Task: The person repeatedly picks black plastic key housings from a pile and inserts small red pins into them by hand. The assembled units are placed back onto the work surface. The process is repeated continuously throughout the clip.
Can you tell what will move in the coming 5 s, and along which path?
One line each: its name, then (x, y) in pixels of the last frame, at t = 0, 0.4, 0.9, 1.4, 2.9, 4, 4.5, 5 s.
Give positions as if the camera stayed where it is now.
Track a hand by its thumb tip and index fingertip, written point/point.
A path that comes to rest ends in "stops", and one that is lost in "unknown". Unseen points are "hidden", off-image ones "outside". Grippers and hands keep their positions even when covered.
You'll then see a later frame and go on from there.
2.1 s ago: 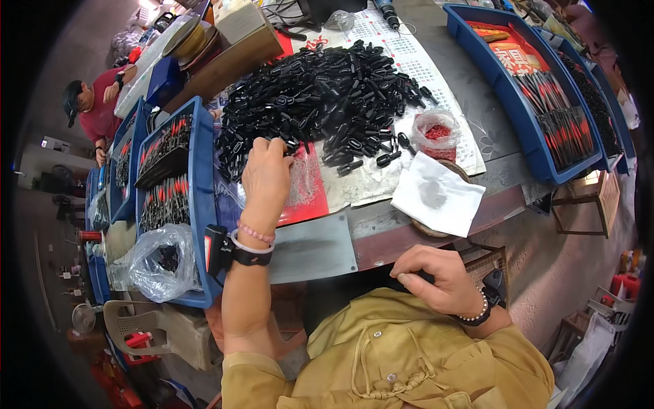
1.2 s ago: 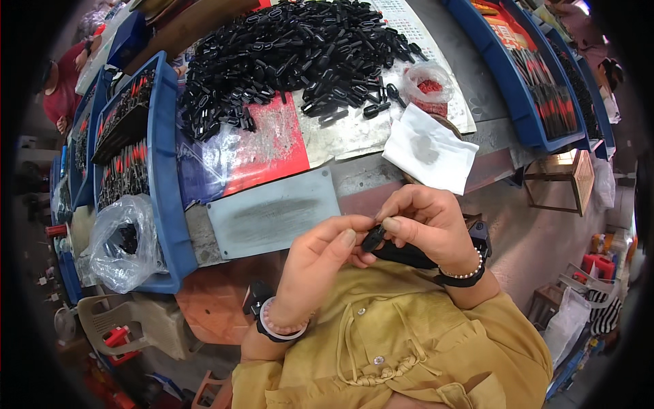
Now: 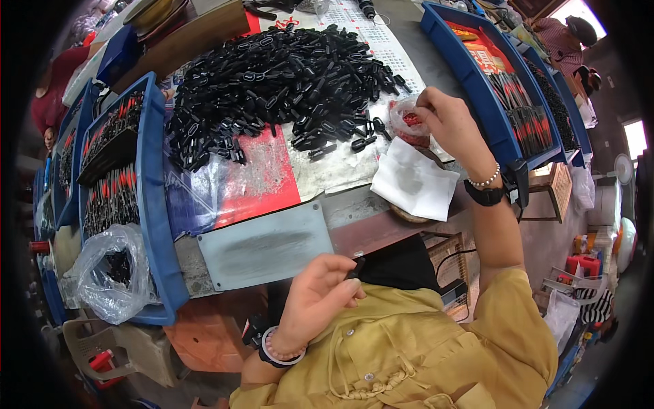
black plastic housing: (355, 269) (364, 264) (362, 258) (355, 274) (278, 286) hidden hidden hidden
black plastic housing: hidden hidden hidden hidden hidden hidden (291, 213) (314, 244)
left hand: (352, 286)/(352, 264) (362, 279)/(362, 259) (360, 268)/(357, 255) (357, 287)/(341, 254) (284, 304)/(266, 280) (250, 152)/(242, 141) (290, 227)/(291, 204) (313, 258)/(320, 234)
right hand: (419, 109)/(423, 107) (405, 170)/(401, 167) (371, 232)/(366, 234) (365, 265)/(364, 253) (290, 288)/(281, 282) (400, 217)/(393, 212) (415, 123)/(412, 120) (419, 121)/(421, 119)

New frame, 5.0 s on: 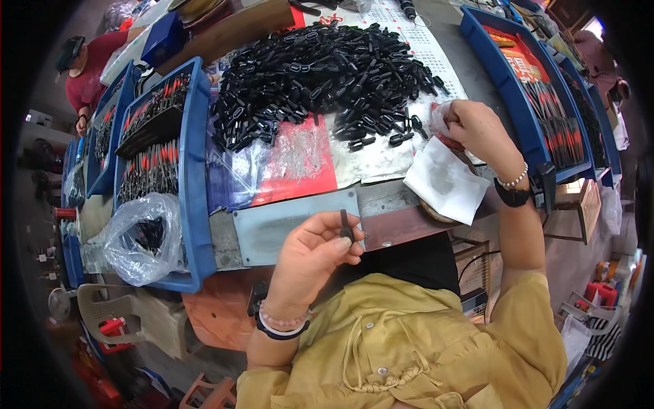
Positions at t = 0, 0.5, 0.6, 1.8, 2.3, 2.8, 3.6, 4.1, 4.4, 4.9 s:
black plastic housing: (345, 228) (367, 240) (374, 242) (373, 260) (363, 262) (369, 258) (366, 257) (324, 242) (255, 173) hidden
small red pin: hidden hidden (446, 128) hidden hidden (373, 243) (367, 253) hidden hidden hidden
left hand: (342, 241)/(352, 219) (366, 250)/(373, 233) (374, 255)/(380, 237) (371, 274)/(371, 261) (367, 272)/(358, 255) (374, 270)/(361, 244) (366, 271)/(352, 254) (317, 242)/(325, 230) (246, 165)/(255, 157) (283, 126)/(265, 132)
right hand: (455, 123)/(457, 121) (460, 118)/(456, 108) (457, 139)/(452, 129) (381, 246)/(376, 240) (372, 254)/(369, 241) (372, 253)/(379, 244) (374, 259)/(374, 255) (391, 202)/(376, 201) (367, 166)/(354, 162) (446, 203)/(442, 196)

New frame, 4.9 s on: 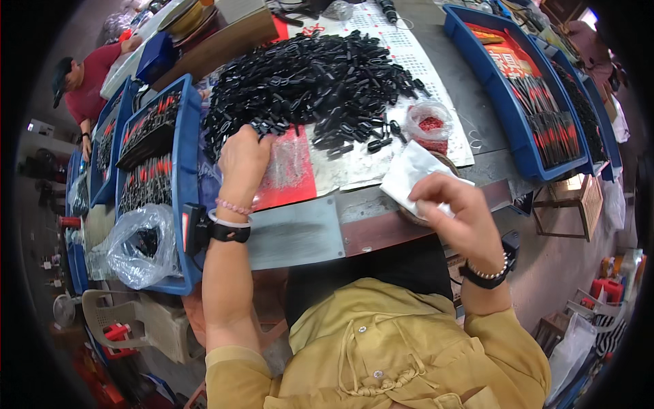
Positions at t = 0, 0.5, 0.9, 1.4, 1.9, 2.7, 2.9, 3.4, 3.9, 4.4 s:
black plastic housing: hidden (295, 203) (328, 228) (359, 225) (357, 241) (365, 245) (361, 254) (363, 263) (357, 255) (334, 210)
small red pin: hidden hidden hidden hidden hidden hidden hidden hidden (360, 246) (336, 203)
left hand: (268, 138)/(253, 144) (293, 192)/(300, 182) (311, 216)/(313, 212) (340, 219)/(361, 212) (336, 227)/(364, 225) (351, 254)/(355, 231) (355, 266)/(350, 244) (371, 277)/(356, 242) (357, 271)/(343, 244) (332, 223)/(325, 202)
right hand: (423, 207)/(419, 200) (430, 127)/(427, 125) (439, 116)/(441, 114) (410, 169)/(413, 164) (438, 115)/(440, 108) (384, 229)/(376, 218) (383, 247)/(377, 234) (370, 256)/(371, 246) (361, 257)/(366, 244) (346, 212)/(347, 198)

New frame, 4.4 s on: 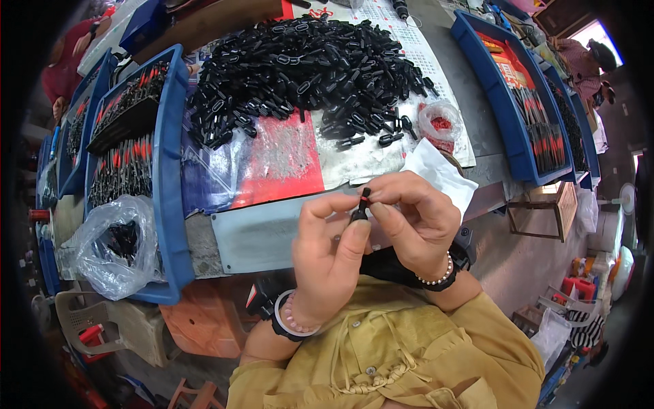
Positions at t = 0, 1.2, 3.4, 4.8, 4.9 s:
black plastic housing: (361, 208) (352, 225) hidden hidden hidden
black plastic housing: hidden hidden (331, 166) (387, 236) (388, 235)
left hand: (361, 221)/(349, 198) (351, 233)/(340, 216) (339, 176)/(333, 162) (387, 249)/(388, 228) (390, 249)/(388, 228)
right hand: (372, 209)/(377, 194) (359, 204)/(349, 206) (442, 117)/(445, 114) (439, 155)/(437, 154) (434, 164)/(432, 164)

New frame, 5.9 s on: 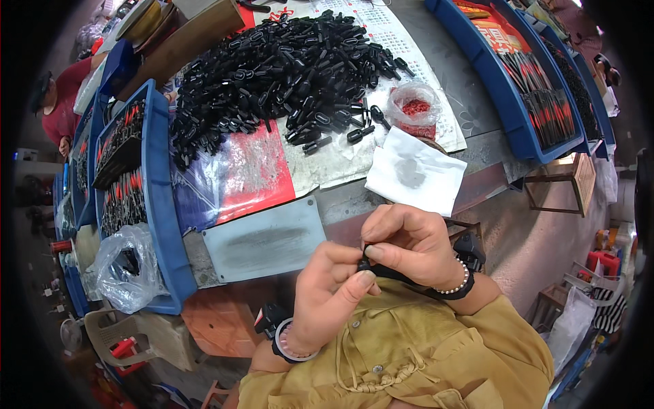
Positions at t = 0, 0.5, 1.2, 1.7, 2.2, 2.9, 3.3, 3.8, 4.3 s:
black plastic housing: (365, 260) (364, 260) (352, 258) (345, 248) (297, 229) (296, 216) (296, 209) (297, 227) (311, 234)
black plastic housing: hidden hidden hidden hidden hidden hidden (321, 205) (321, 224) (349, 229)
small red pin: hidden (366, 245) (352, 254) (345, 246) hidden hidden hidden hidden hidden
left hand: (365, 278)/(359, 255) (368, 276)/(350, 245) (357, 276)/(335, 253) (346, 261)/(332, 228) (282, 171)/(299, 209) (350, 145)/(339, 138) (324, 217)/(309, 207) (327, 240)/(325, 215) (343, 237)/(346, 217)
right hand: (374, 252)/(369, 241) (368, 257)/(375, 246) (363, 260)/(361, 254) (364, 250)/(354, 241) (435, 204)/(423, 199) (464, 186)/(461, 179) (424, 114)/(421, 110) (421, 107)/(424, 103) (404, 158)/(409, 155)

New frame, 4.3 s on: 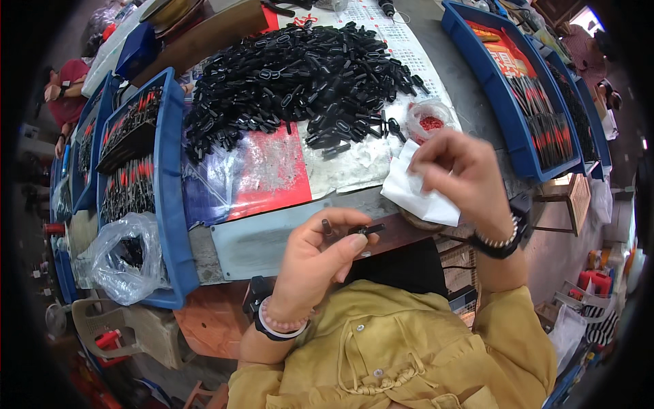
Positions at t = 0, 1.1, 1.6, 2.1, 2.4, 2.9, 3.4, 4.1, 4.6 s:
black plastic housing: (329, 234) hidden (321, 287) (314, 289) (313, 289) (314, 290) (318, 288) (321, 284) (325, 288)
black plastic housing: (366, 231) (356, 250) (340, 265) (334, 267) (333, 268) (333, 266) (338, 268) (340, 262) (343, 264)
small red pin: hidden (363, 233) (348, 241) (333, 249) (333, 252) (333, 248) (336, 247) (339, 246) (348, 253)
left hand: (361, 239)/(363, 220) (357, 264)/(350, 236) (355, 279)/(333, 233) (347, 282)/(323, 251) (348, 282)/(320, 252) (351, 281)/(321, 250) (354, 287)/(326, 244) (354, 275)/(327, 245) (357, 278)/(329, 252)
right hand: (421, 169)/(425, 166) (371, 238)/(368, 227) (345, 255)/(344, 244) (336, 262)/(338, 249) (337, 260)/(335, 249) (338, 261)/(337, 254) (343, 254)/(338, 239) (344, 256)/(343, 240) (343, 263)/(352, 251)

